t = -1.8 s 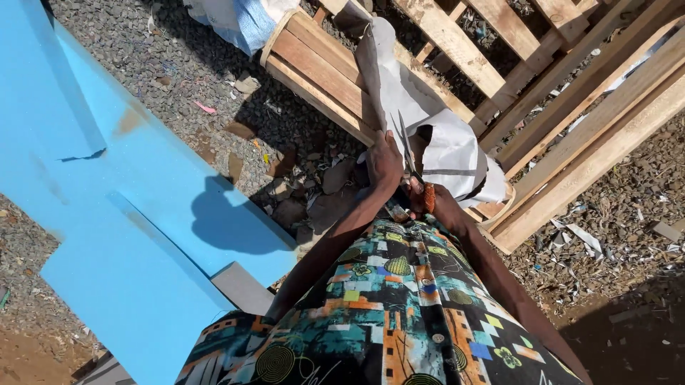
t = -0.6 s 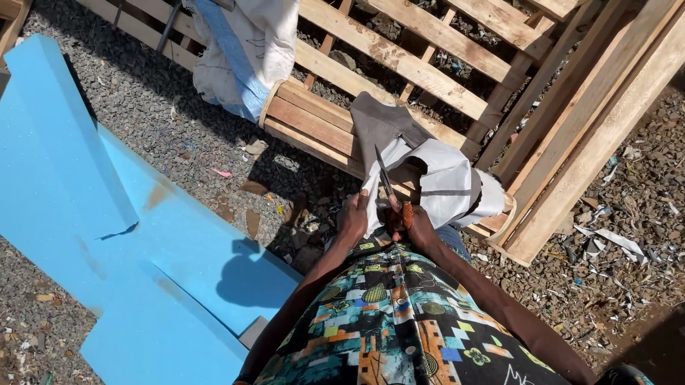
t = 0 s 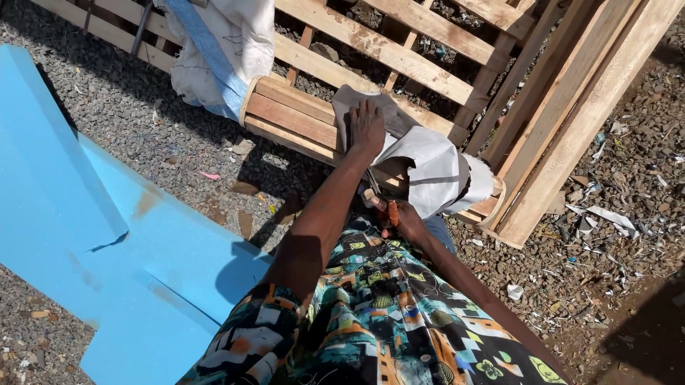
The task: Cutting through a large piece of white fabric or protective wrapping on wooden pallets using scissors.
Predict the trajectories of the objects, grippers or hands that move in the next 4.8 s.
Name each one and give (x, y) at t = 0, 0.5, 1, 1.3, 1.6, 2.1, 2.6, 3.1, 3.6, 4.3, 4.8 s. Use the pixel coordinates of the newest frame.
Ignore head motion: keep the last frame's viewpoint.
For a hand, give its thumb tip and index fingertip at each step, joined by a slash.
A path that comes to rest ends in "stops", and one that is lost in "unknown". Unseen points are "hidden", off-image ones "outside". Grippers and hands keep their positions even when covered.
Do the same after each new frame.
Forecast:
scissors with orange handles: (379, 194) (373, 187) (368, 184) (353, 179) (356, 180) (336, 172) (327, 177) (322, 181) (335, 190) (315, 189) (297, 180)
large white fabric sheet: (417, 153) (356, 124) (314, 138) (310, 139) (313, 138) (311, 135) (323, 139) (316, 151) (300, 163) (295, 171) (285, 171)
left hand: (382, 118)/(377, 113) (260, 135)/(258, 140) (328, 155)/(326, 164) (327, 163)/(323, 167) (324, 164)/(326, 172) (322, 166)/(321, 172) (332, 190)/(337, 189) (328, 207)/(327, 204) (283, 154)/(297, 171) (277, 169)/(295, 182) (283, 177)/(302, 198)
right hand: (378, 203)/(382, 224) (368, 208)/(383, 220) (371, 203)/(386, 211) (368, 211)/(374, 205) (364, 197)/(379, 204) (343, 194)/(359, 190) (335, 204)/(350, 196) (335, 208)/(348, 204) (334, 209)/(357, 218) (320, 213)/(335, 216) (298, 201)/(319, 209)

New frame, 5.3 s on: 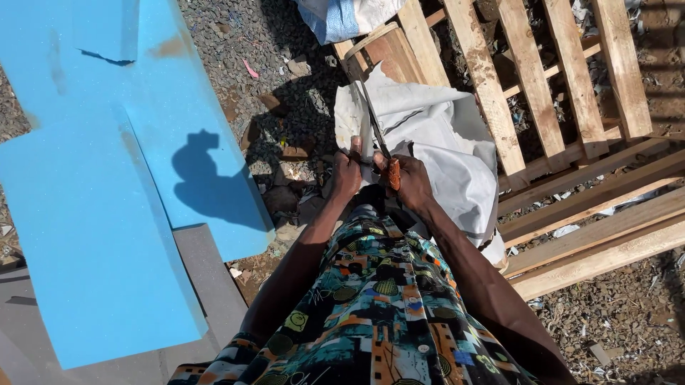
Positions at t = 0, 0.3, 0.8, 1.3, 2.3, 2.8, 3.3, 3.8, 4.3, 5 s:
scissors with orange handles: (383, 147) (391, 147) (425, 114) (503, 196) (478, 222) (475, 219) (499, 246) (547, 294) (493, 321) outside
large white fabric sheet: (435, 144) (443, 142) (466, 146) (466, 146) (485, 137) (454, 182) (467, 204) (501, 262) (464, 247) (468, 254)
strip of white fabric: hidden hidden (372, 172) (365, 86) (372, 72) stops
left hand: (358, 138)/(359, 166) (371, 160)/(373, 173) (372, 182)/(352, 197) outside (479, 26)/outside (427, 248)/(425, 230) (459, 257)/(448, 239) (470, 239)/(452, 240) (425, 299)/(416, 278) (420, 317)/(414, 308)
right hand: (374, 174)/(385, 190) (387, 166)/(386, 176) (411, 122)/(413, 150) (489, 202)/(474, 217) (453, 242)/(471, 242) (450, 232)/(464, 236) (467, 265)/(476, 264) (515, 301)/(519, 302) (470, 338)/(467, 339) outside

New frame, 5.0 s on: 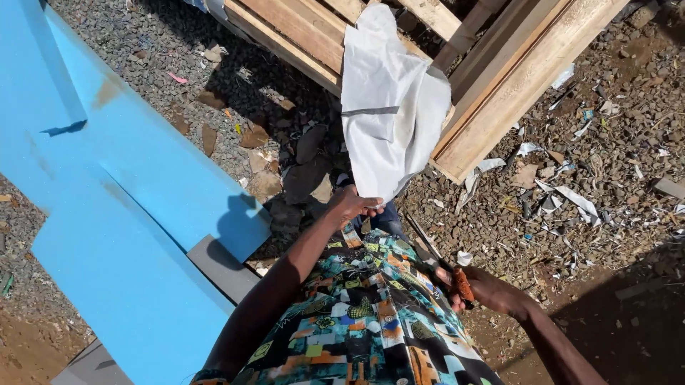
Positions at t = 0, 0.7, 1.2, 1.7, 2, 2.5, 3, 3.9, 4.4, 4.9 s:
scissors with orange handles: (441, 261) (385, 234) (369, 219) (358, 204) (364, 200) (364, 188) (362, 168) (366, 141) (366, 134) (365, 129)
large white fabric sheet: (390, 107) (387, 113) (376, 105) (377, 99) (385, 100) (384, 105) (386, 111) (396, 102) (395, 95) (392, 93)
left hand: (382, 200)/(381, 199) (372, 207)/(379, 206) (361, 200)/(359, 204) (352, 208)/(344, 196) (352, 212)/(352, 202) (354, 217)/(345, 200) (343, 219)/(333, 200) (333, 220)/(325, 201) (322, 224)/(316, 205) (312, 222)/(306, 206)
right hand: (452, 269)/(443, 264) (381, 254)/(390, 279) (361, 241)/(365, 252) (336, 226)/(346, 227) (351, 212)/(357, 237) (356, 211)/(359, 230) (353, 181)/(356, 203) (359, 153)/(359, 180) (360, 153)/(358, 174) (360, 143)/(359, 166)

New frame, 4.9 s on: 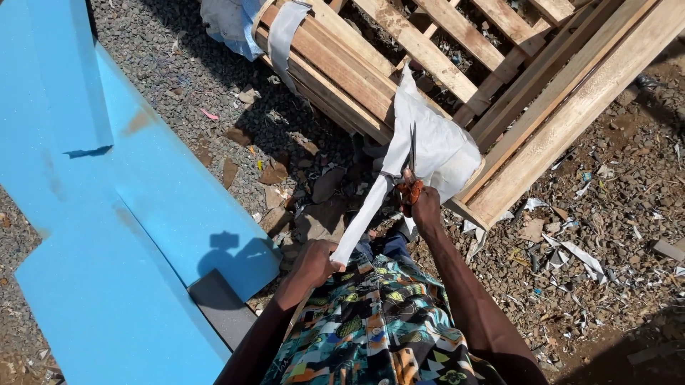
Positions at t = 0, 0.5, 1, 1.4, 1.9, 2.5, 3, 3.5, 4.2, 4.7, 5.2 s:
scissors with orange handles: (411, 171) (406, 159) (410, 143) (415, 137) (414, 143) (412, 118) (412, 108) (412, 104) (412, 106) (400, 119) (395, 123)
large white fabric sheet: (432, 142) (433, 142) (436, 139) (434, 129) (433, 130) (433, 121) (431, 120) (429, 111) (431, 105) (431, 133) (406, 98)
left hand: (343, 258)/(335, 242) (331, 262)/(324, 246) (304, 271)/(307, 255) (337, 198)/(322, 185) (402, 112)/(386, 114) (406, 118)/(390, 120) (390, 131)/(379, 130) (392, 134)/(374, 140) (369, 122)/(348, 122) (411, 95)/(409, 83) (344, 45)/(343, 45)
right hand: (406, 184)/(402, 204) (398, 170)/(392, 190) (407, 147)/(400, 171) (413, 143)/(407, 168) (413, 149)/(406, 175) (408, 121)/(408, 156) (410, 116)/(404, 147) (408, 108)/(405, 139) (408, 115)/(406, 143) (393, 130)/(391, 150) (390, 138)/(387, 149)

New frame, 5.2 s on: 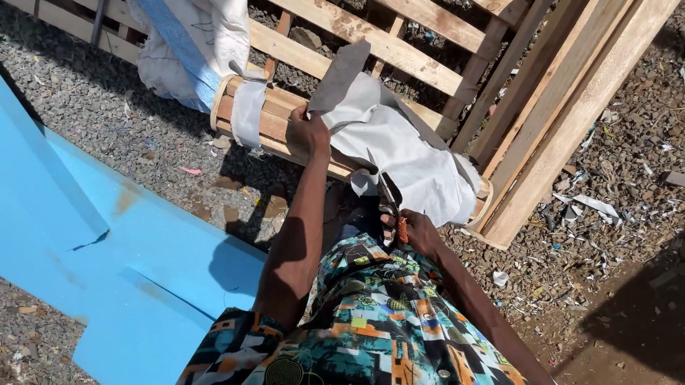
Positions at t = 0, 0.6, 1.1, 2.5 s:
scissors with orange handles: (394, 204) (385, 213) (373, 207) (353, 176)
large white fabric sheet: (394, 150) (368, 146) (372, 147) (366, 140)
left hand: (313, 112)/(312, 111) (355, 163)/(360, 179) (350, 170)/(348, 173) (352, 193)/(351, 190)
right hand: (394, 227)/(393, 230) (387, 228)/(394, 237) (375, 225)/(392, 242) (353, 192)/(369, 207)

